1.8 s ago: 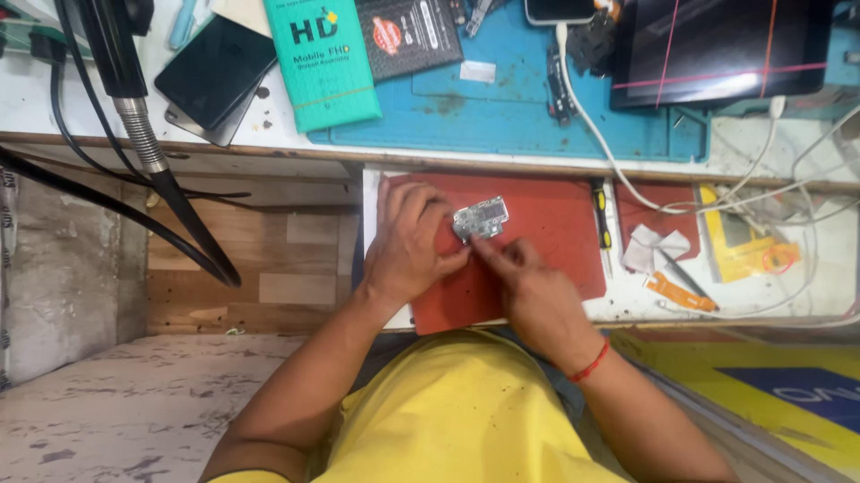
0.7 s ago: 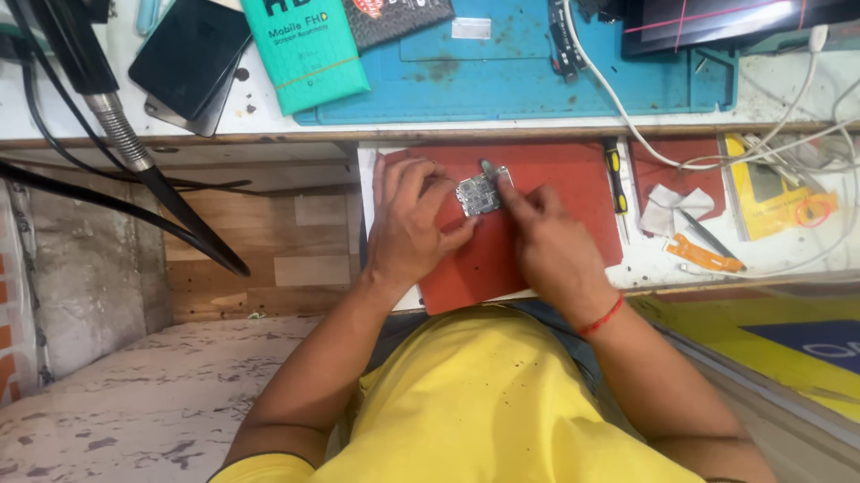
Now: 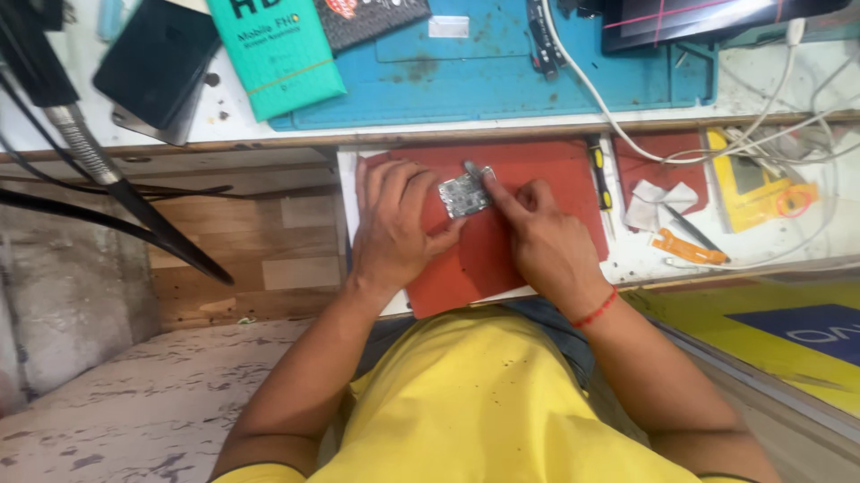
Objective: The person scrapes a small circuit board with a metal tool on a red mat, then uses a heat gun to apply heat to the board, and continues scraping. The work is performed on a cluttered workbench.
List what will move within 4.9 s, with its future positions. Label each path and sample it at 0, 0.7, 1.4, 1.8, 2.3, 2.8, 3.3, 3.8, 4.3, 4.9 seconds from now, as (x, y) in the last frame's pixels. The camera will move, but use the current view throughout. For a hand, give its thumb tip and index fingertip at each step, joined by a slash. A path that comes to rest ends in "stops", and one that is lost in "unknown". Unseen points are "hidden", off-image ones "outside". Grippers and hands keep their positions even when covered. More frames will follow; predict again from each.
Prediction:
purple and teal toothbrush: (477, 177) (467, 210) (457, 197) (454, 190) (456, 197) (484, 202) (486, 194) (479, 165) (482, 164) (471, 189)
right hand: (519, 236)/(482, 196) (508, 242)/(465, 194) (498, 243)/(458, 199) (498, 236)/(462, 191) (503, 248)/(468, 205) (517, 241)/(483, 196) (524, 233)/(491, 189) (520, 215)/(487, 180) (527, 214)/(490, 174) (515, 233)/(476, 194)

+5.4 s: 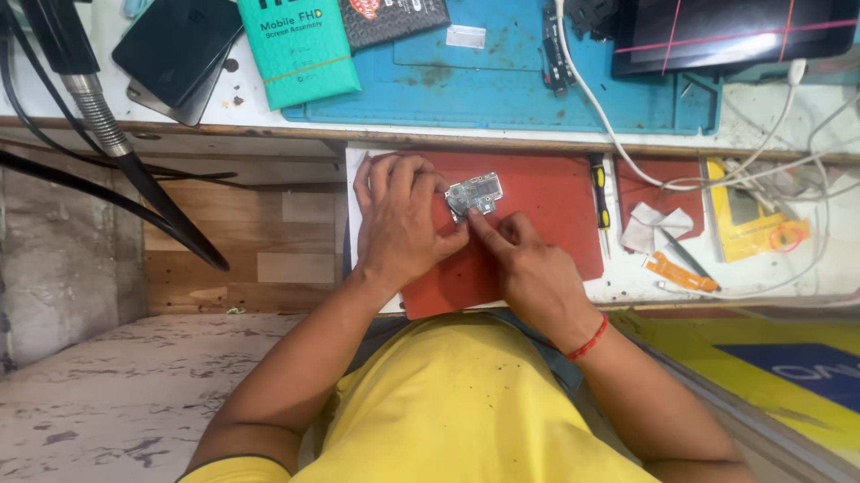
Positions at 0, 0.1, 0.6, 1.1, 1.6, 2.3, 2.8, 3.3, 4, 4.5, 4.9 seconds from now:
small circuit board: (473, 195) (470, 197) (472, 202) (474, 199) (472, 198) (471, 205) (468, 209) (469, 211) (473, 210) (474, 209) (464, 208)
purple and teal toothbrush: (466, 209) (489, 188) (488, 181) (491, 186) (489, 189) (494, 182) (488, 191) (495, 220) (475, 214) (470, 217) (485, 183)
left hand: (462, 228)/(437, 187) (463, 230)/(439, 188) (463, 233)/(442, 194) (463, 232)/(441, 193) (462, 235)/(440, 196) (463, 236)/(440, 198) (464, 235)/(439, 198) (463, 236)/(438, 193) (460, 248)/(437, 205) (459, 238)/(439, 202) (461, 239)/(439, 200)
right hand: (519, 244)/(483, 201) (525, 239)/(494, 194) (523, 243)/(494, 195) (525, 242)/(494, 198) (520, 254)/(489, 208) (524, 247)/(496, 202) (523, 254)/(494, 204) (522, 260)/(500, 216) (511, 258)/(479, 214) (513, 256)/(478, 213) (516, 248)/(487, 204)

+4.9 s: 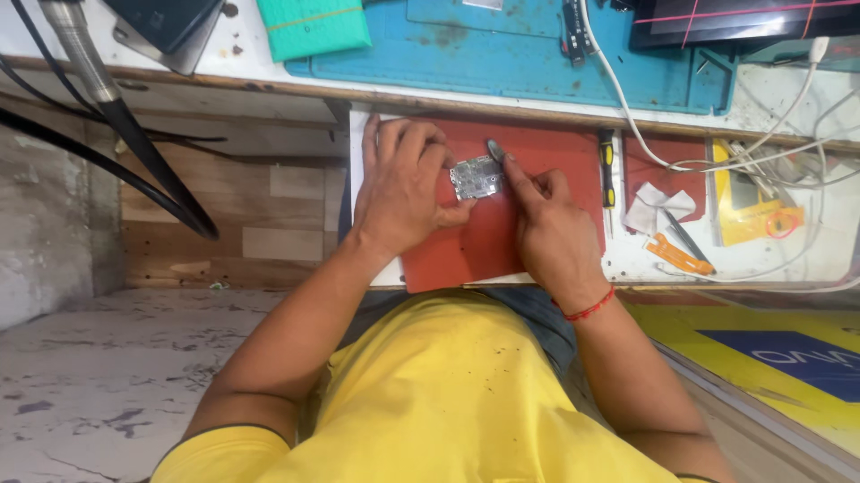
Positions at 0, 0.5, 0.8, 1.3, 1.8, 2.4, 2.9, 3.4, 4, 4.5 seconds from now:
purple and teal toothbrush: (497, 153) (491, 152) (489, 180) (508, 151) (559, 186) (531, 178) (531, 178) (570, 174) (602, 206) (602, 206)
black heat gun with hose: (60, 13) (60, 13) (60, 13) (60, 13) outside (466, 210) (405, 275) (396, 196) (387, 195) (392, 205)
left hand: (470, 209)/(452, 168) (470, 210)/(451, 167) (469, 205)/(449, 165) (472, 209)/(451, 165) outside (426, 256)/(400, 226) (434, 281)/(416, 245) (420, 190)/(415, 166) (419, 196)/(414, 175) (423, 197)/(418, 176)
right hand: (526, 221)/(500, 175) (524, 222)/(494, 179) (519, 225)/(491, 184) (538, 209)/(522, 163) (560, 216)/(582, 173) (498, 232)/(523, 186) (437, 279)/(446, 228) (577, 191)/(580, 178) (509, 192)/(501, 152) (509, 191)/(503, 157)

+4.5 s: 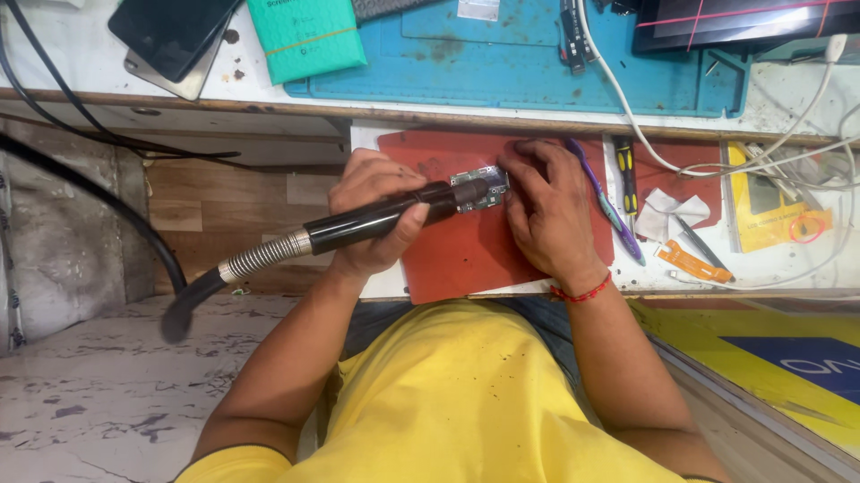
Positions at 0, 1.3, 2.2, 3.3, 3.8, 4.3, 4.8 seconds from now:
black heat gun with hose: (383, 217) (381, 207) (380, 202) (379, 200) (378, 213) (369, 211) (363, 214)
left hand: (422, 204)/(417, 182) (421, 198)/(416, 181) (426, 198)/(419, 178) (424, 199)/(417, 179) (426, 207)/(420, 184) (416, 198)/(410, 176) (402, 206)/(396, 184)

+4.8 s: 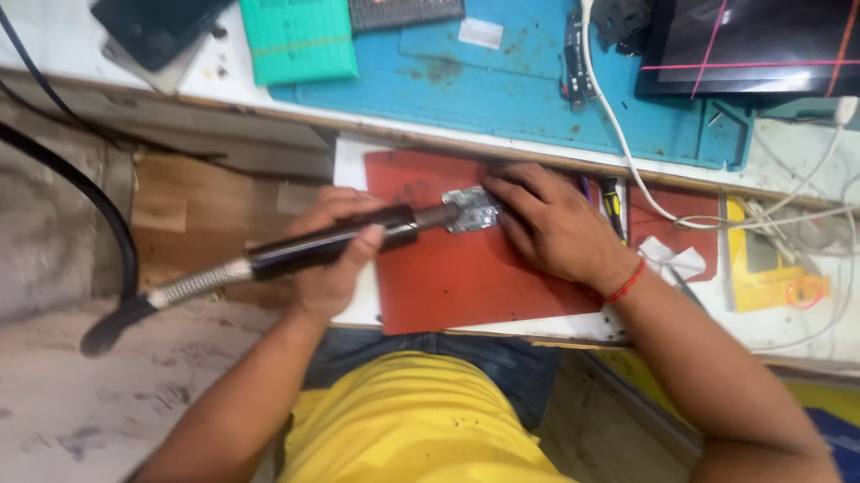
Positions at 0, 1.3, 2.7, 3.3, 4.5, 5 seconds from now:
small circuit board: (473, 209) (454, 218) stops
black heat gun with hose: (336, 241) (345, 257) (347, 279) (341, 274) (340, 272) (357, 288)
left hand: (383, 233)/(380, 208) (390, 246)/(384, 220) (394, 267)/(382, 244) (387, 261)/(371, 236) (390, 265)/(376, 241) (401, 274)/(387, 249)
right hand: (505, 218)/(488, 179) (485, 221)/(471, 187) stops

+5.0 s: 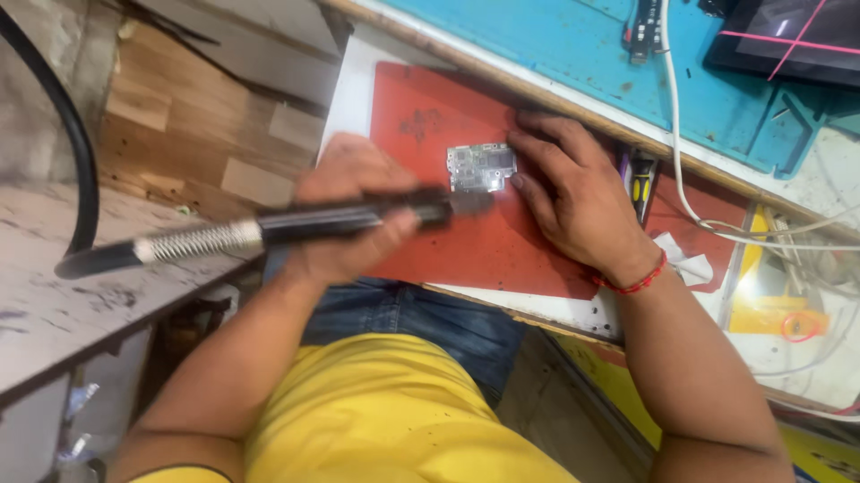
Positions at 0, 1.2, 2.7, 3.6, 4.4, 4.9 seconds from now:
black heat gun with hose: (357, 217) (353, 219) (342, 187) (342, 188) (353, 202) (365, 210)
left hand: (414, 213)/(404, 181) (406, 210)/(399, 177) (406, 197)/(397, 168) (403, 195)/(394, 166) (409, 196)/(399, 162) (425, 217)/(415, 174)

